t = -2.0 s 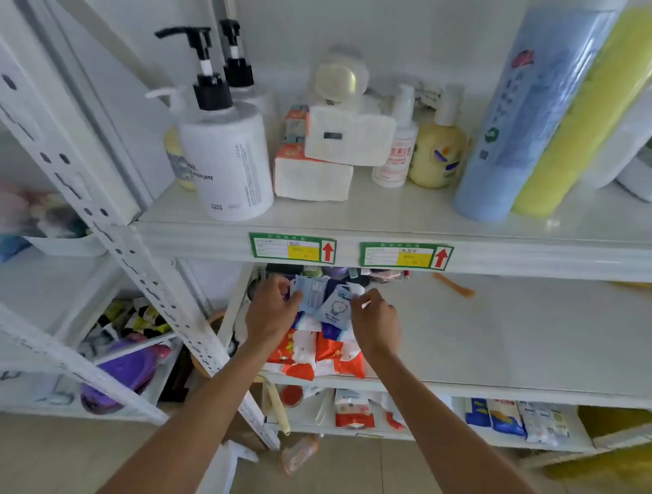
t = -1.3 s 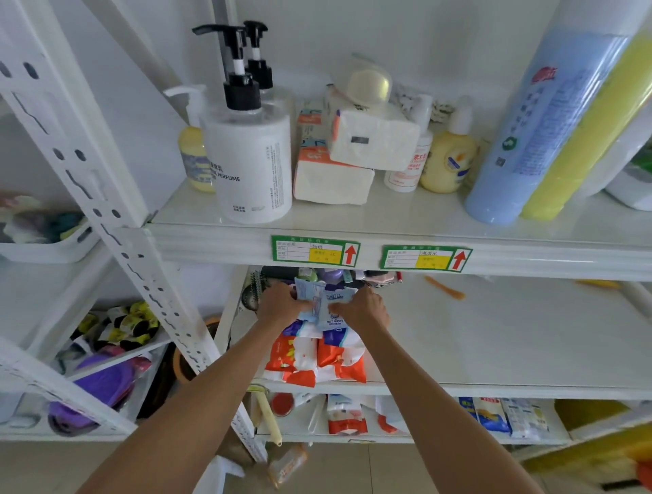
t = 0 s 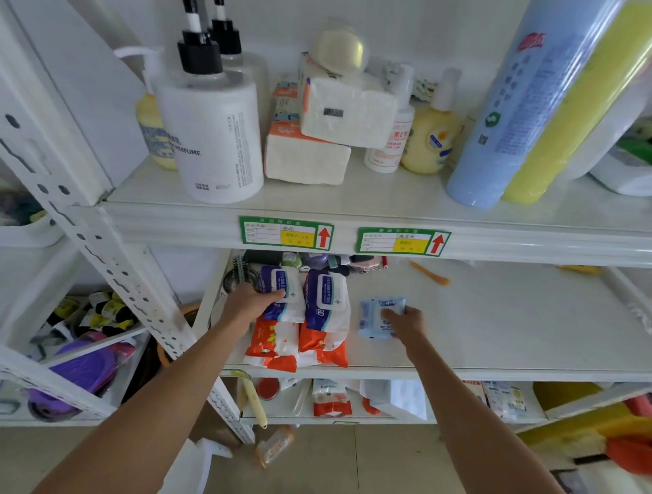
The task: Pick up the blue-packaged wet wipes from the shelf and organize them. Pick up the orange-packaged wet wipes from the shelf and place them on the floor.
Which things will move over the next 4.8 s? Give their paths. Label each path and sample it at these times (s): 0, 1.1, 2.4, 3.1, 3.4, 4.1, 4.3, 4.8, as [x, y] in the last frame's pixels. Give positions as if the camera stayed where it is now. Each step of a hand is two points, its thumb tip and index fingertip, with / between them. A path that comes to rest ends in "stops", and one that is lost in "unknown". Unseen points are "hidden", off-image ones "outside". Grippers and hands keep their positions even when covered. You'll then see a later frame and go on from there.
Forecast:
dark blue and white wipes pack: [281, 292] [368, 306] [386, 311] stops
dark blue and white wipes pack: [327, 303] [422, 316] [431, 309] stops
orange and white wipes pack with cartoon pattern: [273, 338] [273, 338] [265, 316] [48, 488] [56, 490] [126, 478] [128, 478] [135, 481]
orange and white wipes pack: [321, 339] [321, 339] [321, 303] [150, 483] [142, 486] [161, 475] [161, 477] [169, 480]
left hand: [284, 291]/[265, 296] [341, 286]/[325, 295] [282, 311]/[260, 301] [88, 468]/[102, 453] [75, 492]/[73, 488] [131, 474]/[126, 476] stops
right hand: [383, 317]/[389, 318] [386, 301]/[390, 288] [303, 302]/[344, 286] [111, 491]/[189, 438] [114, 489]/[169, 443] [141, 474]/[178, 456] [141, 474]/[179, 458] [155, 477]/[189, 461]

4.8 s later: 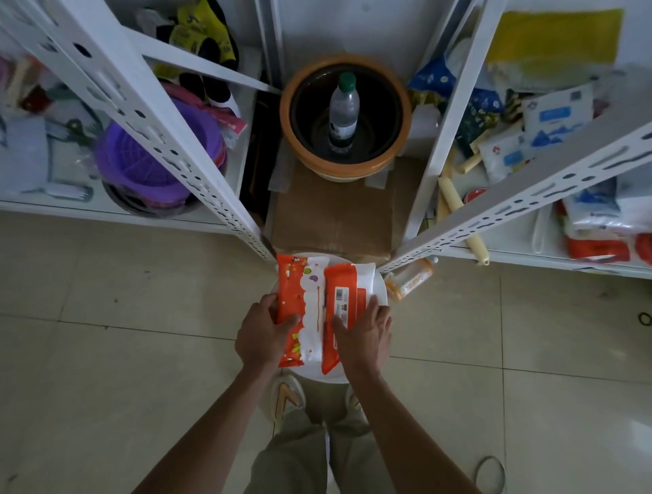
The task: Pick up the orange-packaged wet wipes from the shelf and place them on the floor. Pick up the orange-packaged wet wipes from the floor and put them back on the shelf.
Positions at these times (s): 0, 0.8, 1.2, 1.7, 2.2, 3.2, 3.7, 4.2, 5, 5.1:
orange and white wipes pack with cartoon pattern: [302, 310] [296, 293] [296, 293] [296, 293] [296, 293] [296, 293] [296, 293] hidden hidden hidden
orange and white wipes pack: [346, 313] [362, 337] [405, 337] [405, 337] [405, 337] [405, 337] [405, 337] hidden hidden hidden
orange and white wipes pack: outside outside outside outside outside hidden hidden [396, 423] [303, 317] [302, 318]
orange and white wipes pack: outside outside outside outside outside hidden hidden [624, 384] [355, 311] [355, 316]
left hand: [304, 306]/[282, 297] [364, 301]/[356, 292] unknown
right hand: [333, 309]/[373, 295] [374, 316]/[398, 290] unknown

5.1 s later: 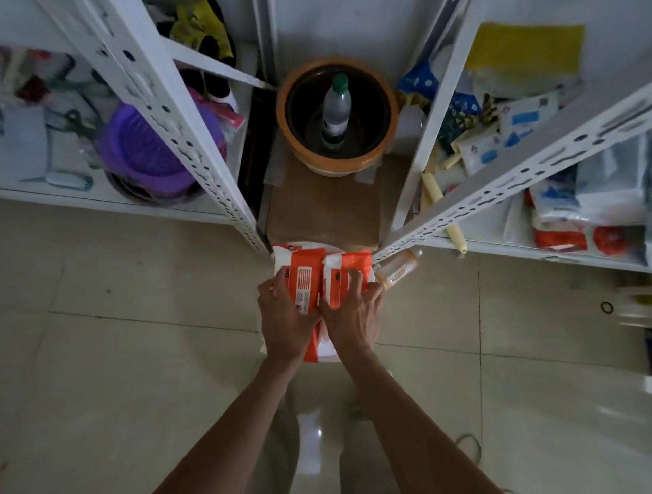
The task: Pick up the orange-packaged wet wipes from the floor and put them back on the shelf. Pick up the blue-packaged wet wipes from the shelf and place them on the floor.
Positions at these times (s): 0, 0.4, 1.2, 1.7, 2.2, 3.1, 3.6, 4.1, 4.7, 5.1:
dark blue and white wipes pack: outside outside outside outside outside outside outside outside [457, 376] [302, 330]
dark blue and white wipes pack: outside outside outside outside outside outside outside outside [550, 389] [373, 331]
orange and white wipes pack: [346, 297] [346, 299] hidden hidden hidden [359, 288] stops

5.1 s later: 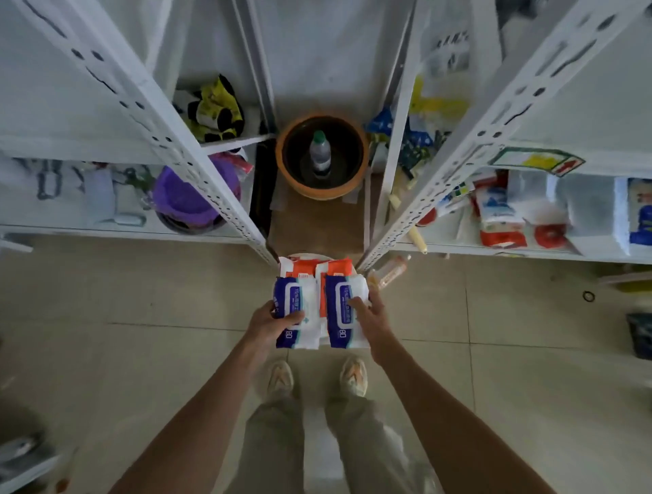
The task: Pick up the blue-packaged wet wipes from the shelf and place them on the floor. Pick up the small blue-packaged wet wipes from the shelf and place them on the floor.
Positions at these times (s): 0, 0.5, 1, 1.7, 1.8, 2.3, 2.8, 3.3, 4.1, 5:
small light-blue wipes pack with printed text: outside outside outside outside outside outside outside outside [494, 398] [298, 308]
small light-blue wipes pack with bear cartoon: outside outside outside outside outside outside outside outside [559, 372] [344, 300]
dark blue and white wipes pack: [296, 312] [298, 293] [296, 297] [294, 282] stops
dark blue and white wipes pack: [346, 311] [333, 298] [333, 298] [330, 293] stops
left hand: [306, 318]/[294, 307] [301, 296]/[288, 289] [296, 301]/[276, 292] outside outside outside outside outside [514, 429]/[507, 423] [303, 318]/[292, 319]
right hand: [348, 301]/[351, 293] [335, 291]/[336, 292] [338, 289]/[354, 287] outside outside outside outside outside [590, 379]/[581, 391] [353, 306]/[353, 308]

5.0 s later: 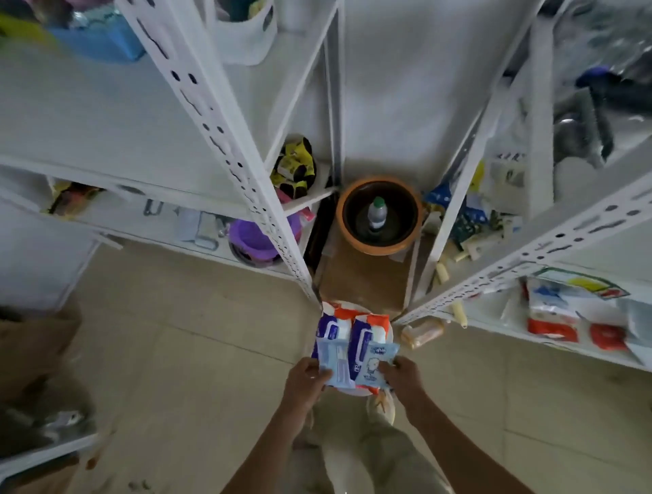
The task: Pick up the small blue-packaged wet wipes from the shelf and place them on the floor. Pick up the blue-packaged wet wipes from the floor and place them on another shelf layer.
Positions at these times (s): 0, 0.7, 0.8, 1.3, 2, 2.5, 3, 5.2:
small light-blue wipes pack with printed text: [334, 362] [330, 347] [329, 347] [331, 346] [331, 346] [331, 346] [334, 346] hidden
small light-blue wipes pack with bear cartoon: [377, 364] [360, 346] [359, 348] [363, 349] [362, 350] [362, 350] [365, 350] hidden
dark blue and white wipes pack: [366, 338] [366, 338] [366, 338] [366, 338] [366, 338] [366, 338] [365, 353] hidden
left hand: [337, 373]/[327, 371] [324, 354]/[314, 357] [327, 356]/[316, 362] [325, 355]/[317, 353] [312, 344]/[309, 351] [319, 342]/[314, 345] [342, 347]/[323, 344] unknown
right hand: [385, 373]/[385, 374] [369, 349]/[379, 344] [368, 352]/[380, 347] [369, 352]/[382, 346] [376, 354]/[381, 353] [368, 348]/[383, 352] [361, 349]/[381, 352] unknown

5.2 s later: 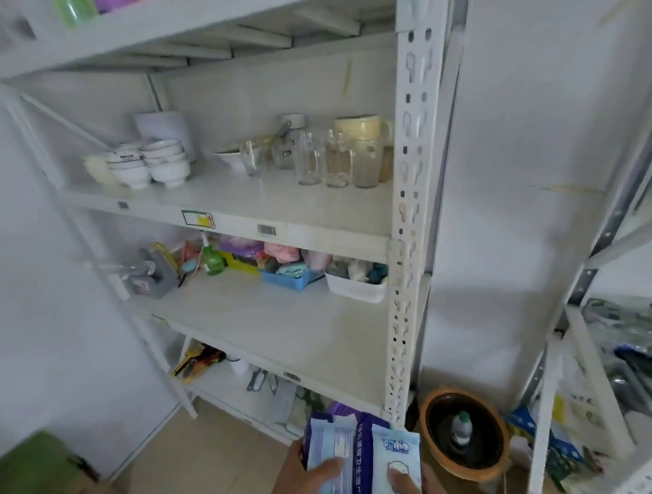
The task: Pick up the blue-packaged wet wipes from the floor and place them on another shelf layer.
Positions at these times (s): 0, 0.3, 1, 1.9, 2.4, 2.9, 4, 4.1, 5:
small light-blue wipes pack with printed text: hidden [251, 408] [205, 331] [198, 289] [191, 286] [184, 275] [249, 308] [255, 312] [241, 303]
small light-blue wipes pack with bear cartoon: hidden [302, 416] [235, 327] [221, 291] [223, 295] [227, 293] [254, 306] [260, 310] [250, 307]
dark blue and white wipes pack: hidden [242, 420] [201, 339] [197, 294] [192, 290] stops
dark blue and white wipes pack: hidden [289, 422] [228, 338] [218, 297] [217, 300] [217, 300] [219, 301] [220, 301] [211, 295]

